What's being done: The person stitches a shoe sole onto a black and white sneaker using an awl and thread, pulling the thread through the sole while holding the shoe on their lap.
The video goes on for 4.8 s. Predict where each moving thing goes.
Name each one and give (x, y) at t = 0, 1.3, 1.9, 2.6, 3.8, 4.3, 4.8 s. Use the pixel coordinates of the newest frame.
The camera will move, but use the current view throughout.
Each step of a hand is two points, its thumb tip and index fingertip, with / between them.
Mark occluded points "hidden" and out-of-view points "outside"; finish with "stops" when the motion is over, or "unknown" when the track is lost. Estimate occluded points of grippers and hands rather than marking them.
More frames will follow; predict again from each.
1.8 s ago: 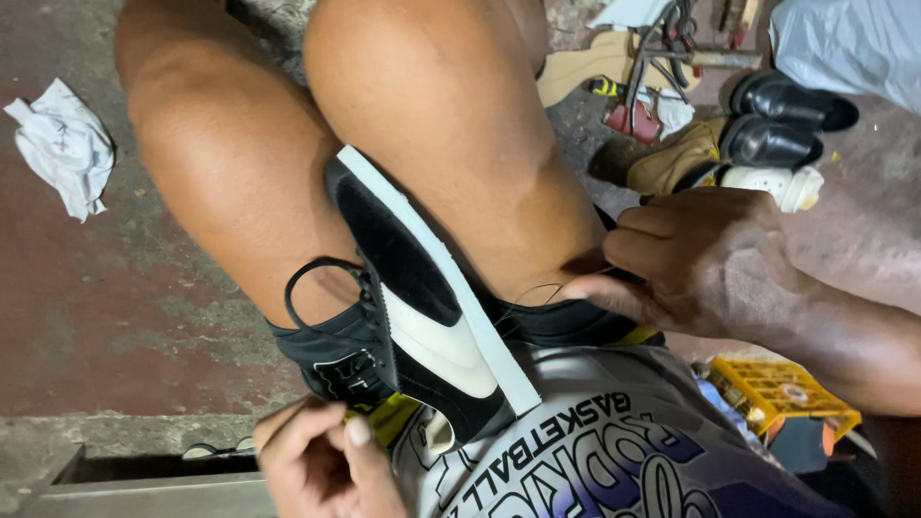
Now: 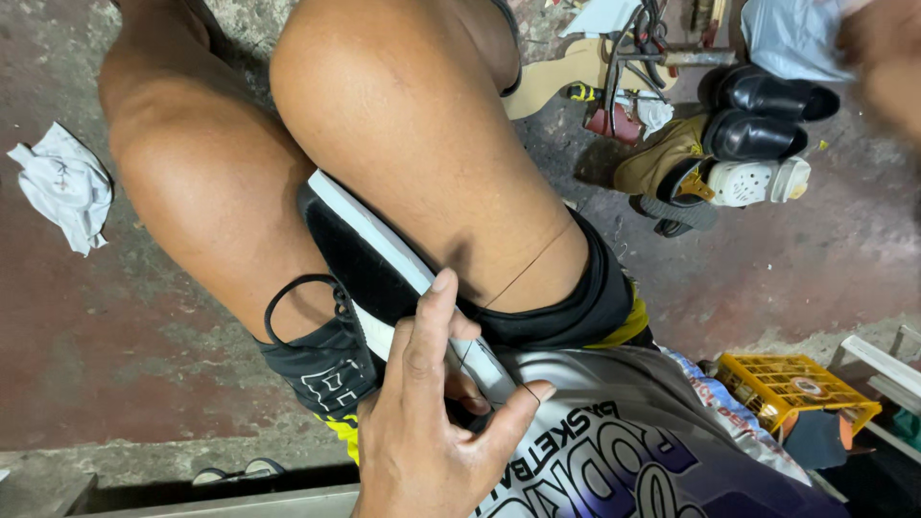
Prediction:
black and white sneaker: (400, 299) (421, 321) (416, 323) (405, 323) (403, 314) (406, 313) (413, 324)
stitching awl: hidden (524, 321) hidden hidden (466, 361) (451, 373) (479, 332)
black thread: (525, 266) (553, 237) (553, 223) (525, 250) (555, 224) stops
left hand: (540, 393)/(433, 275) (286, 453)/(274, 470) (404, 399)/(397, 441) (436, 418)/(431, 428) (388, 416)/(402, 354) (397, 419)/(419, 375) (421, 415)/(421, 400)
right hand: (762, 76)/(703, 62) (484, 388)/(467, 280) (509, 392)/(476, 282) (451, 394)/(489, 386) (512, 365)/(472, 344) (502, 373)/(452, 360) (522, 334)/(478, 329)

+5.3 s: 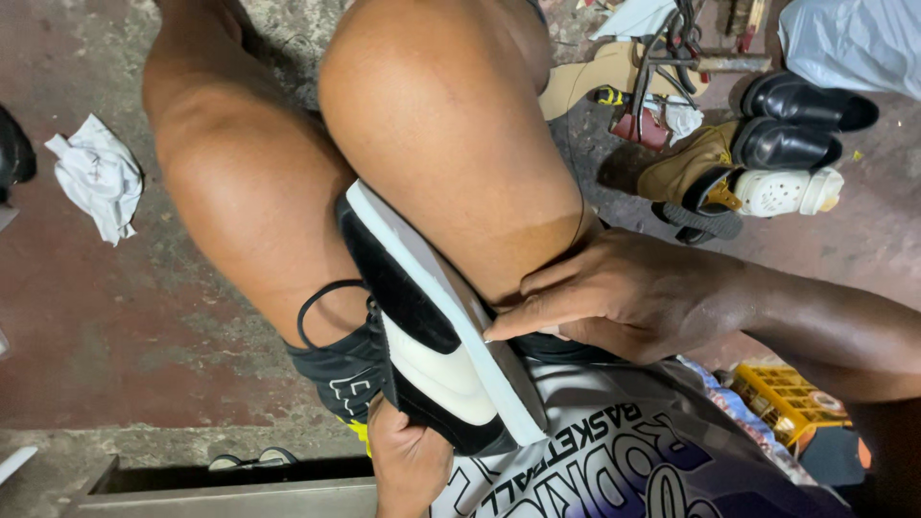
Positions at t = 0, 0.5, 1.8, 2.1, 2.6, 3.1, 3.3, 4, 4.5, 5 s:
black and white sneaker: (432, 324) (427, 322) (456, 319) (494, 304) (483, 302) (450, 318) (445, 315) (449, 308) (450, 307) (440, 310)
stitching awl: hidden hidden (556, 294) (579, 265) (572, 262) (550, 283) (542, 292) (511, 322) (526, 309) (543, 294)
black thread: (580, 216) (580, 216) hidden hidden hidden (582, 199) (584, 194) (582, 205) (590, 202) (569, 207)
left hand: (458, 392)/(451, 375) (458, 391)/(450, 375) (345, 433)/(356, 424) (411, 435)/(363, 396) (407, 489)/(421, 489) (446, 372)/(455, 385) (446, 364)/(455, 382) (459, 368)/(470, 378) (452, 370)/(464, 375) (449, 369)/(460, 378)
right hand: (553, 332)/(481, 331) (541, 334)/(490, 327) (523, 318)/(518, 321) (559, 293)/(553, 299) (547, 291)/(538, 295) (521, 338)/(507, 330) (521, 338)/(499, 327) (518, 338)/(533, 307) (522, 335)/(570, 301) (530, 348)/(528, 317)

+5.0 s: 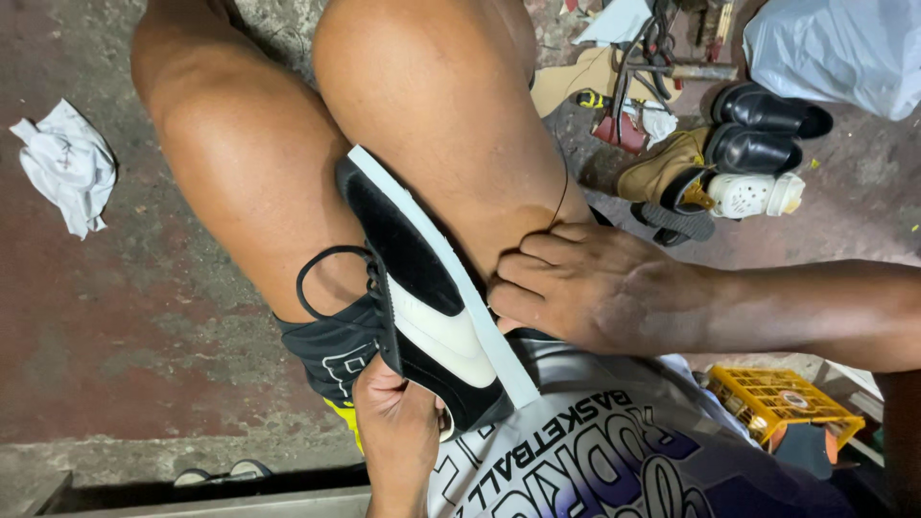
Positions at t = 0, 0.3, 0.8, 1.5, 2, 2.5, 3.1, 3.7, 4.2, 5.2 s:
black and white sneaker: (429, 299) (440, 296) (427, 307) (441, 274) (433, 264) (426, 264) (421, 310) (432, 296) stops
stitching awl: (534, 282) (544, 274) (560, 261) (561, 314) hidden hidden (590, 281) (533, 307) hidden hidden
black thread: (561, 201) (580, 202) (531, 273) (577, 237) (533, 303) (543, 229) (521, 268) (565, 218) (563, 227) (540, 226)
left hand: (435, 359)/(445, 368) (434, 361)/(446, 367) (383, 388)/(372, 367) (472, 333)/(462, 294) (557, 359)/(484, 239) (556, 354)/(473, 235) (393, 402)/(352, 359) (314, 422)/(315, 447) (422, 369)/(411, 405) (450, 381)/(435, 415)
right hand: (519, 333)/(519, 303) (508, 330)/(542, 289) (562, 279)/(592, 253) (517, 334)/(511, 293) (511, 266)/(504, 254) (794, 79)/(775, 79) (573, 305)/(538, 218) (488, 363)/(473, 260) (551, 372)/(528, 238) (460, 329)/(494, 332)

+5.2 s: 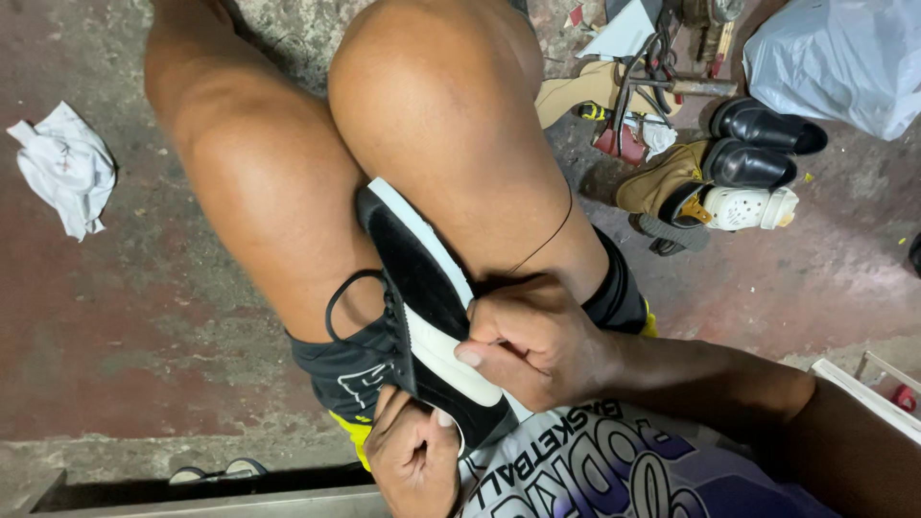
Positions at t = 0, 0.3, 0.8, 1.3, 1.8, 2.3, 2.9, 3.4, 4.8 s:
black and white sneaker: (432, 317) (443, 316) (512, 331) (512, 274) (502, 303) (507, 264) (471, 281) (378, 359) (435, 328)
stitching awl: hidden (540, 295) hidden hidden hidden hidden hidden hidden (478, 399)
black thread: (544, 245) (554, 228) (644, 294) (644, 294) outside (240, 474) outside stops
left hand: (452, 398)/(436, 432) (498, 421)/(462, 394) outside/(529, 478) (512, 449)/(467, 410) (430, 450)/(399, 421) (421, 435)/(390, 451) (547, 424)/(493, 383) (330, 444)/(364, 336) (407, 408)/(410, 314)
right hand: (464, 348)/(498, 351) (502, 309)/(509, 324) (583, 332)/(494, 279) (560, 252)/(493, 263) (544, 281)/(485, 271) (537, 244)/(488, 268) (519, 292)/(482, 254) (882, 363)/(724, 301) (523, 406)/(486, 393)

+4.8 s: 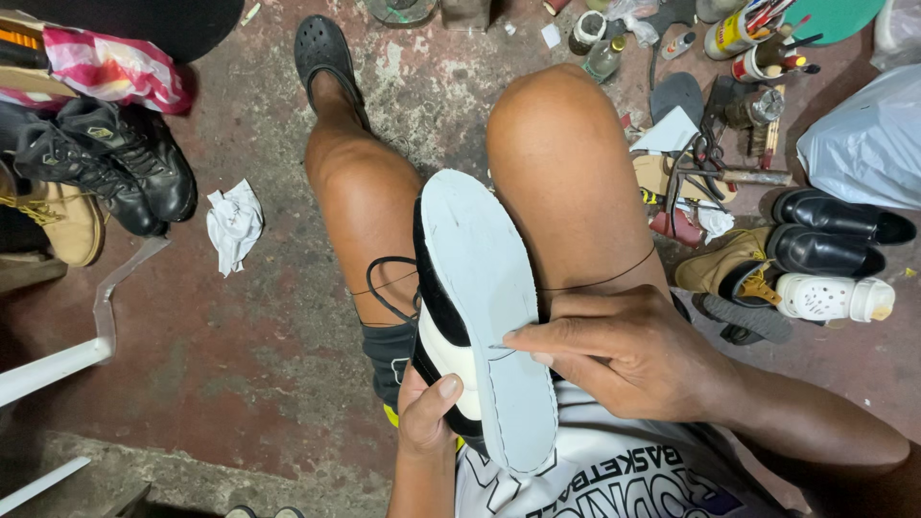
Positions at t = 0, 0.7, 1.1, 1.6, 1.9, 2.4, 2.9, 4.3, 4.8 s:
black and white sneaker: (482, 324) (477, 327) (480, 324) (482, 318) (485, 328) (528, 308) (487, 325) (496, 340) (471, 324)
stitching awl: (507, 345) (530, 322) (531, 325) (555, 316) (569, 310) (598, 265) hidden (564, 317) (605, 317)
black thread: (604, 279) (604, 279) (604, 279) (604, 279) (604, 279) (296, 410) (502, 287) (531, 280) (544, 258)
left hand: (452, 382)/(463, 316) (461, 413)/(484, 385) (486, 380)/(496, 368) (491, 377)/(495, 360) (482, 402)/(477, 387) (437, 455)/(441, 459) (471, 390)/(479, 407) (481, 402)/(487, 415) (465, 390)/(451, 377)
right hand: (544, 358)/(513, 337) (569, 331)/(534, 322) (557, 330)/(540, 321) (544, 332)/(545, 324) (536, 323)/(537, 322) (573, 301)/(574, 303) (537, 332)/(534, 329) (544, 347)/(599, 301) (577, 335)/(625, 314)

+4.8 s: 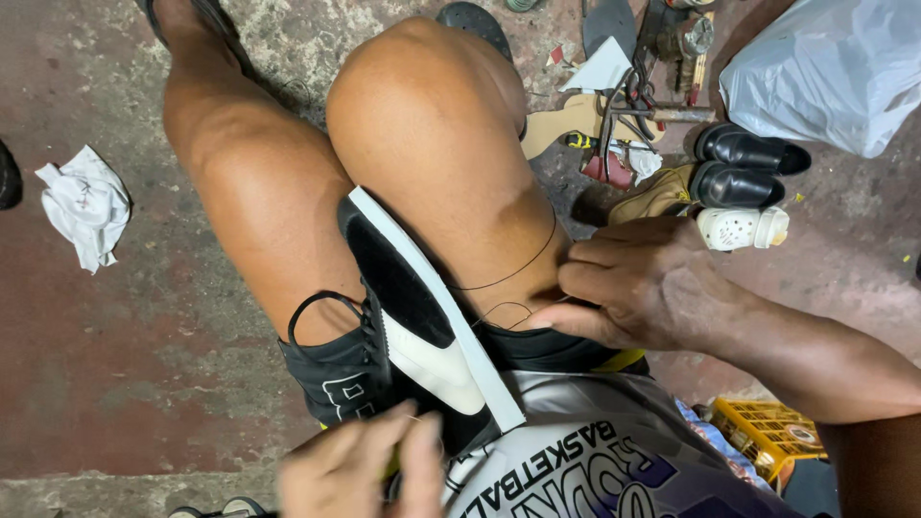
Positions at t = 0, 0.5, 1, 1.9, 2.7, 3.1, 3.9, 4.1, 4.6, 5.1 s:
black and white sneaker: (422, 324) (434, 310) (421, 312) (420, 296) (440, 325) (446, 322) (425, 329) (420, 330) (427, 335) (426, 326)
stitching awl: (568, 299) (546, 317) (574, 344) hidden (534, 324) (531, 322) (503, 331) (559, 293) (523, 308) (491, 321)
black thread: (511, 273) (489, 315) (545, 256) (530, 268) (505, 317) (522, 313) (545, 257) (505, 249) (516, 257) (521, 240)
left hand: (423, 401)/(405, 388) (426, 349)/(418, 330) (463, 374)/(459, 304) (538, 400)/(445, 272) (403, 431)/(398, 451) (325, 467)/(323, 491) (397, 415)/(390, 457) (413, 424)/(410, 422) (436, 420)/(422, 459) (499, 406)/(470, 393)
right hand: (539, 322)/(588, 294) (507, 325)/(488, 290) (556, 379)/(556, 375) (818, 111)/(814, 59) (503, 382)/(492, 280) (487, 371)/(482, 283) (506, 362)/(503, 322) (519, 320)/(536, 324) (426, 371)/(462, 364) (459, 330)/(472, 340)

